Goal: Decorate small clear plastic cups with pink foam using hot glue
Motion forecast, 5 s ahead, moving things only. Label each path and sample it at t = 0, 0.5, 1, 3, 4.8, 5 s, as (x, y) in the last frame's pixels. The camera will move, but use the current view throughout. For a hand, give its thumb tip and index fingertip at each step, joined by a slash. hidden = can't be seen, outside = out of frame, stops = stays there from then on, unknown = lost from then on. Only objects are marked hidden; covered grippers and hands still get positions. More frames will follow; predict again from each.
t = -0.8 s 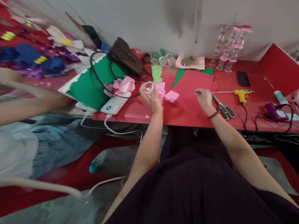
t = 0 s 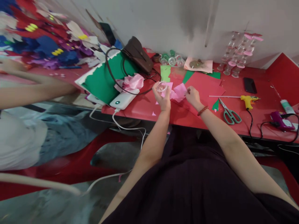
clear plastic hourglass-shaped cup: (162, 88) (165, 88) (183, 76) (199, 83) stops
small pink foam square: (181, 91) (195, 89) (201, 81) hidden hidden (199, 59)
left hand: (167, 87)/(159, 83) (169, 86)/(162, 82) (190, 77)/(181, 70) (200, 85)/(202, 78) stops
right hand: (186, 92)/(185, 92) (199, 93)/(196, 89) (204, 85)/(202, 79) unknown

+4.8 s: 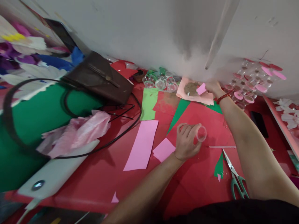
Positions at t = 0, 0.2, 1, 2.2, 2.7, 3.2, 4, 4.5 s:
clear plastic hourglass-shaped cup: (198, 133) (199, 134) (196, 131) (185, 121) (186, 121) (185, 121) (190, 127) (191, 127)
small pink foam square: hidden (199, 89) (202, 86) (193, 109) (190, 115) (195, 98) (202, 96) (203, 98)
left hand: (202, 136)/(202, 125) (202, 136)/(201, 125) (200, 132)/(196, 122) (191, 123)/(183, 114) (191, 123)/(184, 115) (191, 123)/(183, 113) (196, 130)/(190, 120) (197, 130)/(191, 120)

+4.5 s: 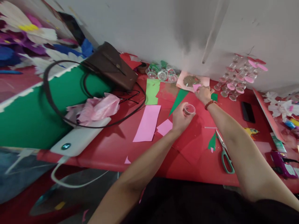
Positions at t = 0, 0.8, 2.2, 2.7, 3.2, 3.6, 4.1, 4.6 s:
clear plastic hourglass-shaped cup: (188, 111) (191, 127) (191, 129) (191, 129) (191, 129) (191, 128) stops
yellow hot glue gun: (250, 132) (250, 132) (250, 132) (248, 131) (236, 132) (221, 133) (213, 134) (210, 131)
left hand: (194, 113)/(189, 105) (197, 131)/(193, 118) (170, 120)/(171, 120) (169, 121)/(174, 121) (192, 130)/(186, 118) (194, 134)/(191, 121) (192, 133)/(189, 125) (192, 134)/(193, 128)

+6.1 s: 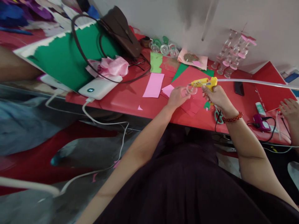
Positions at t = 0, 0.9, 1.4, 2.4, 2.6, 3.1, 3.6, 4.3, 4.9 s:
yellow hot glue gun: (205, 83) (207, 83) (206, 83) (209, 83) (209, 83) (210, 83) (211, 84) (212, 85) (213, 86)
right hand: (198, 83)/(204, 95) (199, 84)/(206, 96) (199, 84)/(206, 95) (202, 85)/(207, 96) (202, 85)/(208, 96) (202, 85)/(209, 94) (204, 87)/(210, 96) (206, 87)/(211, 96) (206, 88)/(212, 97)

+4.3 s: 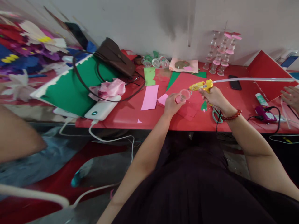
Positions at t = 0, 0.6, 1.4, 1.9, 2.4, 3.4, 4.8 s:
yellow hot glue gun: (202, 86) (204, 87) (205, 90) (205, 91) (205, 96) (196, 95) (196, 97)
right hand: (197, 89)/(204, 97) (198, 90)/(205, 98) (199, 92)/(206, 100) (198, 95)/(207, 102) (198, 100)/(206, 106) (190, 98)/(194, 106) (189, 100)/(194, 106)

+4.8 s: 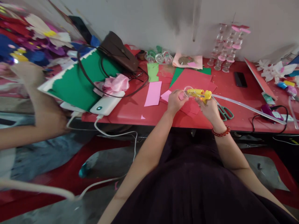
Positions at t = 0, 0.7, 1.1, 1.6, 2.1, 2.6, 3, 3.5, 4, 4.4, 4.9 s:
yellow hot glue gun: (200, 94) (200, 96) (201, 97) (201, 98) (202, 99) (203, 99) (204, 99) (205, 100) (205, 99) (206, 99) (207, 97)
right hand: (193, 96)/(198, 104) (194, 99)/(198, 104) (194, 99)/(200, 107) (194, 101)/(199, 107) (195, 102)/(198, 106) (196, 101)/(200, 107) (196, 101)/(201, 107) (197, 101)/(203, 106) (197, 101)/(201, 105) (198, 101)/(203, 107) (200, 99)/(203, 103)

